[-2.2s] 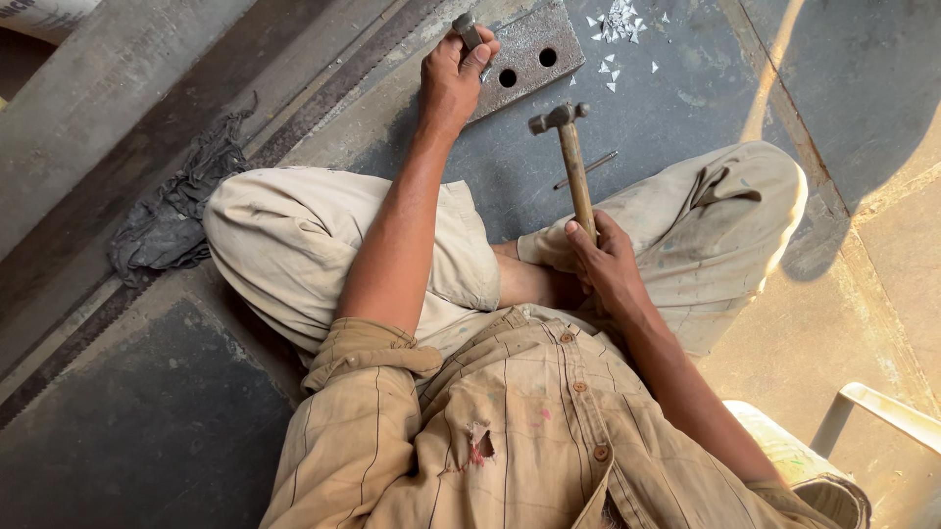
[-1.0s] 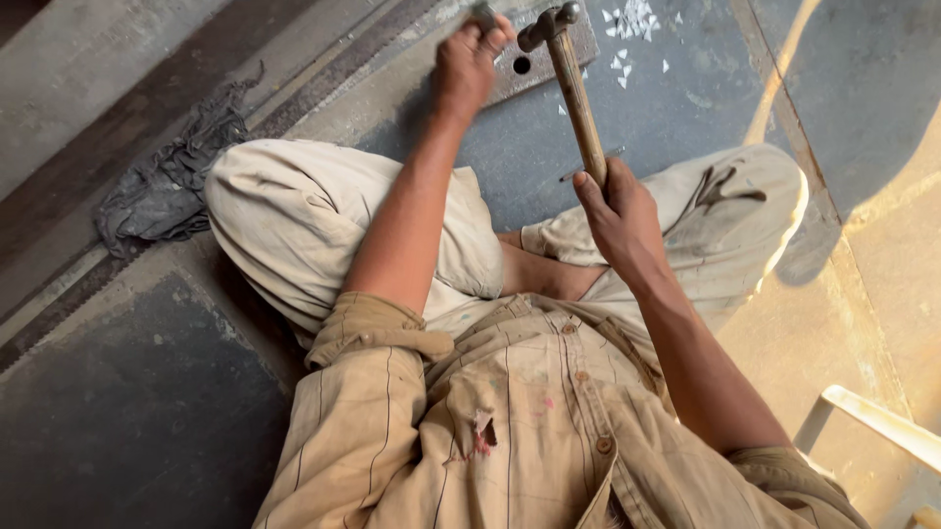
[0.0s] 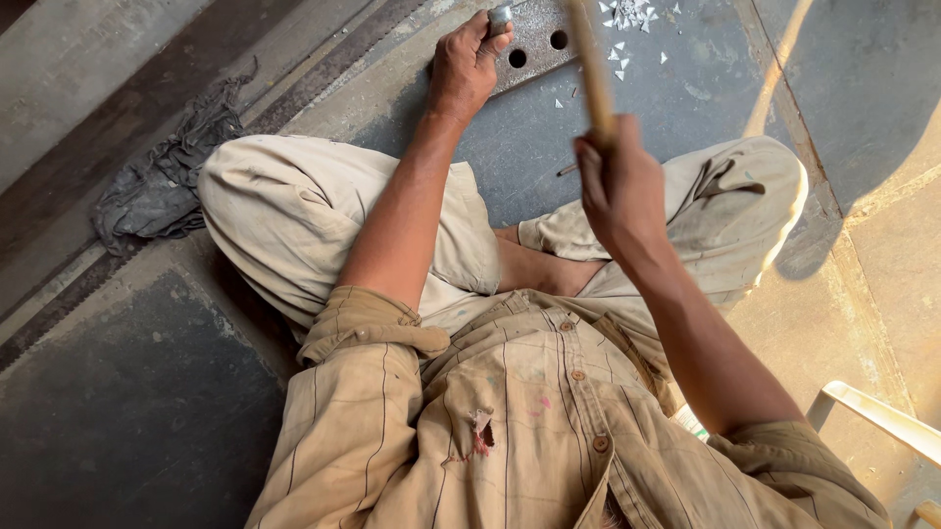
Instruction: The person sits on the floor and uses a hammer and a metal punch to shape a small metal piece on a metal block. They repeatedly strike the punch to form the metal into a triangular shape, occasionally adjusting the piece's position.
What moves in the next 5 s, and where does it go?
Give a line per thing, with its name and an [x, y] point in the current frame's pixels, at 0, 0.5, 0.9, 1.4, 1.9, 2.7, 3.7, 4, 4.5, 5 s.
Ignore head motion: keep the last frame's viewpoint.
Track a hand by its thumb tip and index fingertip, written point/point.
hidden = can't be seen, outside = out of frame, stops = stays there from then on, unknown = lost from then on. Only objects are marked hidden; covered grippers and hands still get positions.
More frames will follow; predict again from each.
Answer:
ball-peen hammer with wooden handle: [591, 66] [593, 140] [844, 183] [560, 167] [557, 184] [566, 179] [548, 176] [558, 215] stops
short steel punch: [498, 23] [482, 14] [503, 23] outside [493, 43] [480, 34] [484, 31] [501, 75] [522, 129] [519, 131]
small shiny metal piece: [495, 48] [495, 48] [495, 48] [495, 48] hidden hidden hidden [523, 90] [553, 148] [546, 144]
left hand: [510, 28]/[505, 26] [502, 18]/[501, 12] [514, 32]/[511, 23] [484, 2]/outside [491, 57]/[496, 25] [484, 48]/[467, 35] [496, 39]/[479, 35] [517, 89]/[504, 94] [545, 145]/[544, 146] [542, 143]/[527, 150]
right hand: [587, 139]/[602, 144] [587, 197]/[591, 216] [655, 180]/[655, 172] [573, 219]/[570, 241] [558, 220]/[553, 249] [559, 218]/[552, 237] [548, 208]/[552, 237] [557, 164]/[566, 151] [556, 148]/[552, 150] [549, 146]/[551, 147]

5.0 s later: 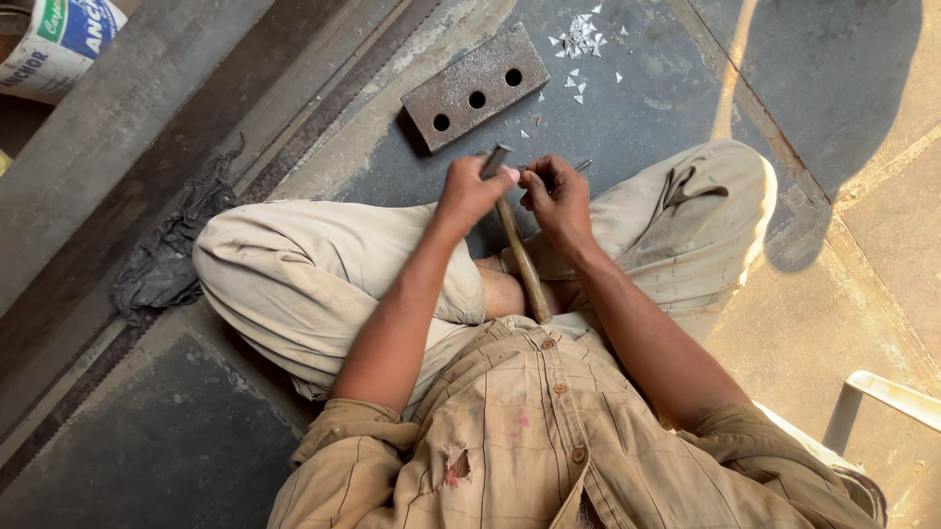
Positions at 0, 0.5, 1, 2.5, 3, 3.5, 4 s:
ball-peen hammer with wooden handle: [519, 251] [519, 251] [519, 251] [501, 210] [483, 205] [488, 184] [609, 95]
short steel punch: [493, 163] [485, 156] [491, 146] [413, 54] [437, 69] [440, 67] [457, 70]
small shiny metal piece: [515, 173] [521, 172] hidden [446, 97] stops
left hand: [515, 172]/[503, 179] [510, 172]/[503, 179] [519, 149]/[521, 149] [429, 71]/[427, 60] [454, 80]/[446, 70] [457, 81]/[451, 71] [463, 84]/[454, 76]
right hand: [522, 173]/[525, 173] [531, 168]/[532, 168] [557, 156]/[554, 157] [516, 216]/[511, 219] [504, 222]/[509, 235] [520, 224]/[518, 222] [632, 176]/[630, 148]

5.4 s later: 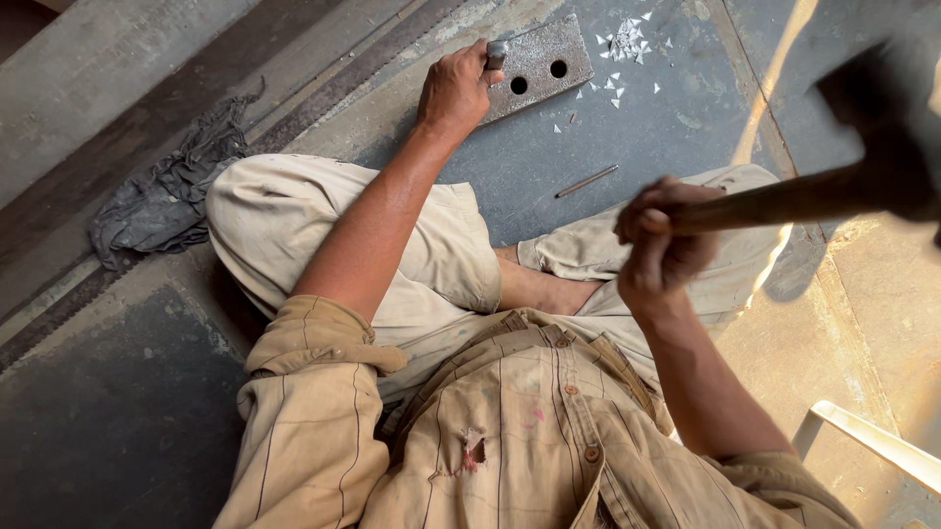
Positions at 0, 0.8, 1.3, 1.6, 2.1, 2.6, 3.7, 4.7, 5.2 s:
ball-peen hammer with wooden handle: [794, 200] [613, 118] [646, 108] [578, 122] [688, 92] [565, 121] [580, 119] [551, 194] [551, 189]
short steel punch: [494, 57] [476, 44] [487, 56] [474, 42] [483, 48] [478, 46] [464, 37] hidden hidden
left hand: [498, 69]/[490, 60] [491, 59]/[484, 56] [494, 69]/[485, 61] [493, 58]/[483, 55] [494, 65]/[485, 57] [493, 60]/[485, 52] [479, 45]/[474, 47] [497, 87]/[489, 85] unknown
right hand: [660, 213]/[660, 202] [604, 192]/[606, 206] [597, 161]/[602, 169] [579, 184]/[599, 206] [645, 201]/[638, 192] [572, 188]/[585, 200] [579, 186]/[585, 198] [556, 231]/[561, 257] [557, 228]/[554, 246]

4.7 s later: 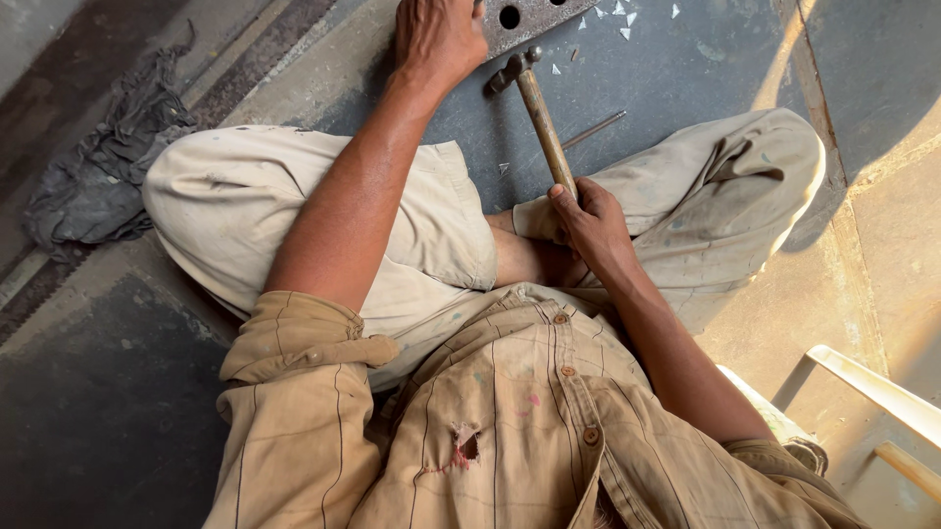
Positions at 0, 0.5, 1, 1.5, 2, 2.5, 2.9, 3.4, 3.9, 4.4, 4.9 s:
ball-peen hammer with wooden handle: [547, 140] [547, 133] [547, 125] [548, 123] [593, 80] [611, 78] [601, 96] [629, 92] [723, 54] [571, 43] [580, 119]
right hand: [553, 183]/[558, 210] [554, 180]/[550, 199] [555, 175]/[554, 199] [557, 174]/[553, 198] [583, 160]/[581, 169] [584, 155]/[581, 166] [578, 166]/[579, 187] [596, 170]/[591, 187] [656, 169]/[645, 173] [570, 134]/[589, 158] [578, 189]/[581, 208]

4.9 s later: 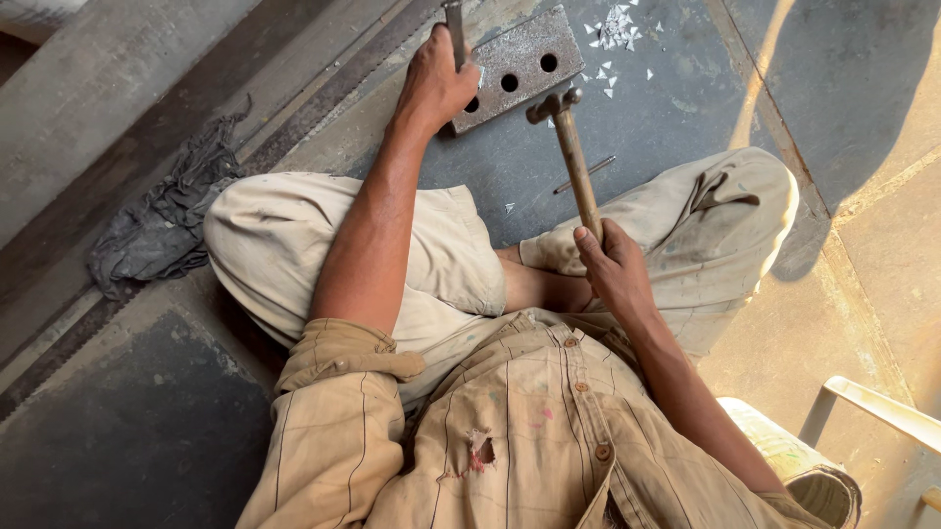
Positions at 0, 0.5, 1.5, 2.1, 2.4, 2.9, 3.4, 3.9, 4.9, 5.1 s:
ball-peen hammer with wooden handle: [576, 169] [550, 184] [557, 177] [619, 125] [657, 105] [577, 164] [550, 190] [550, 187] [686, 120] [867, 315]
short steel punch: [456, 32] [464, 55] [467, 40] [484, 47] [489, 47] [452, 28] [457, 38] [462, 41] [479, 41] [487, 43]
left hand: [467, 60]/[456, 48] [469, 78]/[453, 71] [489, 52]/[465, 48] [498, 64]/[476, 42] [501, 63]/[479, 41] [468, 23]/[457, 28] [472, 38]/[459, 32] [477, 43]/[463, 41] [497, 54]/[475, 29] [500, 56]/[479, 41]
right hand: [579, 229]/[583, 248] [558, 228]/[563, 242] [561, 225]/[566, 248] [606, 212]/[600, 220] [607, 186]/[614, 195] [580, 230]/[586, 249] [558, 241]/[566, 263] [558, 239]/[564, 262] [647, 218]/[639, 222] [715, 235]/[703, 228]

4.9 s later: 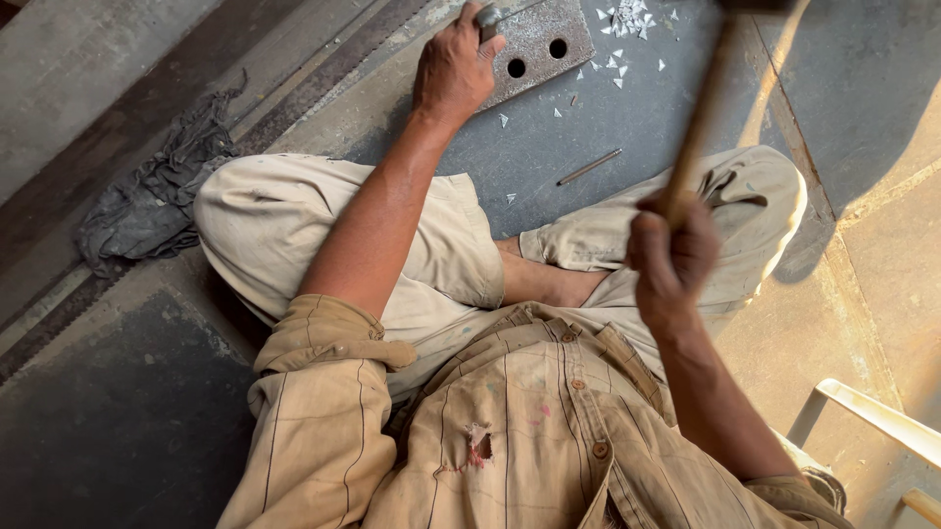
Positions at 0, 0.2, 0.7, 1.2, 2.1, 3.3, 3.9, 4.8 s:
ball-peen hammer with wooden handle: [698, 115] [874, 323] [618, 117] [621, 131] [580, 92] [650, 116] [568, 99] [649, 115]
short steel punch: [487, 23] [495, 26] [472, 9] [480, 22] [499, 19] [488, 19] [496, 27] [484, 31]
left hand: [505, 38]/[483, 10] [509, 40]/[487, 24] [494, 12]/[476, 10] [503, 32]/[481, 21] [512, 36]/[493, 20] [508, 37]/[489, 25] [508, 40]/[491, 28] [505, 36]/[490, 33]
right hand: [653, 214]/[644, 218] [723, 235]/[711, 227] [603, 201]/[607, 219] [609, 215]/[607, 230] [586, 182]/[605, 199] [632, 205]/[625, 226] [580, 179]/[602, 197] [631, 203]/[625, 222]

